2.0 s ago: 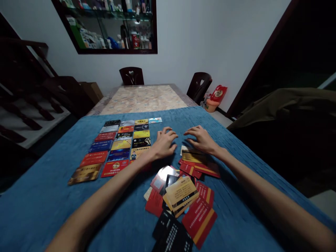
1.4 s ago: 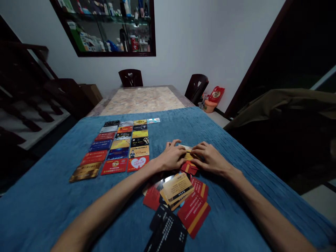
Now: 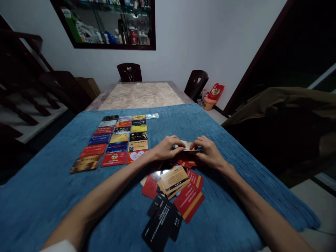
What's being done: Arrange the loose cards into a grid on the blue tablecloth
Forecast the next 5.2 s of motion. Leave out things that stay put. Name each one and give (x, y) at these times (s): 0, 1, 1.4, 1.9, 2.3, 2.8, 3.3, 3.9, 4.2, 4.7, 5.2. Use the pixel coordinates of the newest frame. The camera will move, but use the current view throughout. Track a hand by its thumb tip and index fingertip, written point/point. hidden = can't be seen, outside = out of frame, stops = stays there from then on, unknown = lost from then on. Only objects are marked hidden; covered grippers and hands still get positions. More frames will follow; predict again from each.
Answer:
gold card: (186, 146) (189, 142) (192, 141) (187, 141) (183, 140) (182, 140) (173, 146) (137, 158) (114, 160) (88, 164) (87, 167)
left hand: (183, 149)/(186, 150) (184, 143)/(188, 140) (182, 146)/(186, 143) (178, 140)/(179, 141) (175, 138)/(177, 138) (174, 137)/(176, 136) (161, 150)/(167, 141) (126, 168)/(133, 154) (103, 168)/(110, 159) (74, 172)/(84, 163) (73, 175)/(86, 165)
right hand: (191, 151)/(191, 152) (193, 146)/(188, 144) (196, 143)/(201, 142) (192, 145)/(193, 135) (189, 145)/(190, 134) (189, 145)/(188, 133) (179, 153)/(178, 141) (145, 164)/(142, 155) (123, 166)/(120, 156) (96, 169)/(99, 161) (94, 172)/(98, 164)

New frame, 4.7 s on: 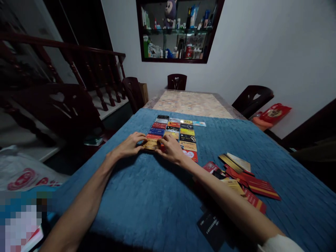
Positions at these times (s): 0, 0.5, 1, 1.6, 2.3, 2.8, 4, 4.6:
gold card: (231, 164) (231, 164) (231, 164) (231, 164) (231, 164) (231, 164) (229, 158) (229, 156)
left hand: (142, 147)/(149, 143) (140, 148)/(147, 145) (143, 148)/(147, 146) (145, 148)/(147, 145) (171, 149)/(173, 151) (206, 156)/(207, 159) (224, 155)/(227, 158) (218, 151)/(226, 152)
right hand: (156, 150)/(158, 145) (152, 152)/(155, 148) (153, 151)/(155, 147) (153, 148)/(156, 145) (187, 148)/(186, 148) (227, 156)/(226, 155) (235, 164)/(233, 162) (243, 163)/(235, 160)

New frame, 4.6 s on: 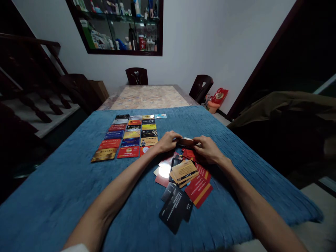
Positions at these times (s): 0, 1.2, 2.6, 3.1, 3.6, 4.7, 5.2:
gold card: (186, 142) (183, 135) (183, 138) (183, 137) (181, 137) (139, 149) (113, 153)
left hand: (176, 141)/(183, 140) (182, 135)/(185, 134) (174, 136)/(179, 136) (174, 136)/(179, 133) (172, 135)/(176, 132) (128, 154)/(136, 145) (104, 158)/(110, 149)
right hand: (195, 145)/(191, 144) (188, 144)/(186, 141) (190, 143)/(186, 133) (190, 141)/(188, 132) (188, 142)/(186, 133) (146, 156)/(144, 145) (121, 158)/(121, 149)

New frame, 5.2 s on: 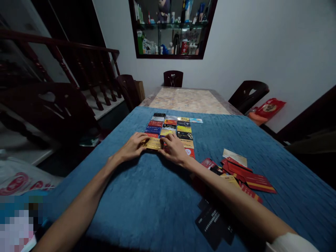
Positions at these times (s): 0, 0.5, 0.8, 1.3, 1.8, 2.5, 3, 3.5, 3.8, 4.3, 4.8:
gold card: (154, 143) (145, 145) stops
red card: (237, 168) (237, 168) (237, 168) (237, 168) (237, 168) (237, 168) (237, 168) (237, 168) (237, 168) (229, 159) (230, 157)
left hand: (145, 146)/(151, 139) (138, 149)/(143, 143) (138, 148)/(144, 144) (139, 147)/(143, 144) (137, 146)/(143, 139) (170, 153)/(172, 155) (218, 169)/(217, 170) (235, 169)/(240, 169) (235, 171)/(233, 168) (225, 160)/(223, 160) (235, 157)/(228, 156)
right hand: (159, 150)/(159, 142) (149, 151)/(152, 145) (149, 151)/(152, 146) (148, 150)/(152, 146) (152, 150)/(154, 144) (191, 147)/(190, 146) (224, 150)/(221, 150) (241, 154)/(236, 153) (238, 155)/(234, 155) (232, 155)/(227, 157) (231, 156)/(226, 153)

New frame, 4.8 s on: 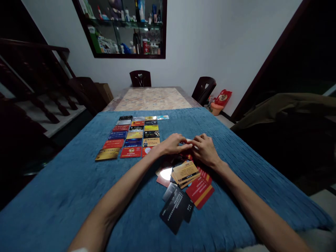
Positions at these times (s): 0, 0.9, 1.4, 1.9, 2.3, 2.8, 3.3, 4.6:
red card: (190, 147) (193, 138) (190, 139) (186, 139) (186, 139) (186, 139) (184, 139) (130, 144)
left hand: (191, 146)/(188, 147) (183, 142)/(187, 142) (179, 139)/(185, 139) (175, 139)/(184, 137) (174, 139)/(184, 137) (177, 138)/(183, 132) (176, 143)/(181, 132) (125, 149)/(129, 137)
right hand: (190, 146)/(187, 144) (192, 141)/(191, 140) (194, 141)/(193, 133) (193, 144)/(190, 133) (192, 143)/(189, 134) (191, 143)/(190, 133) (189, 145)/(189, 132) (141, 147)/(137, 142)

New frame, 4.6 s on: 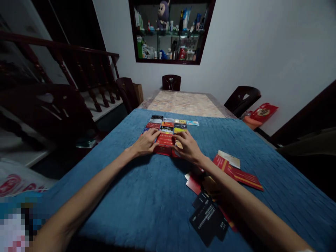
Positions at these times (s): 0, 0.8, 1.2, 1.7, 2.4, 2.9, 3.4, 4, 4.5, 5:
red card: (165, 140) (147, 138) (147, 139) (147, 139) (147, 139) (149, 137) stops
left hand: (158, 143)/(163, 134) (143, 141)/(146, 136) (142, 141)/(145, 137) (143, 141)/(145, 137) (142, 138)/(144, 138) (142, 135)/(144, 136) (147, 136)/(149, 136) (176, 147)/(178, 150) (205, 150)/(209, 153) (218, 153)/(221, 158)
right hand: (173, 145)/(170, 139) (153, 142)/(154, 139) (152, 143)/(153, 141) (153, 143)/(153, 142) (153, 142)/(153, 141) (152, 137)/(152, 135) (160, 131)/(159, 133) (197, 144)/(194, 145) (228, 154)/(224, 152) unknown

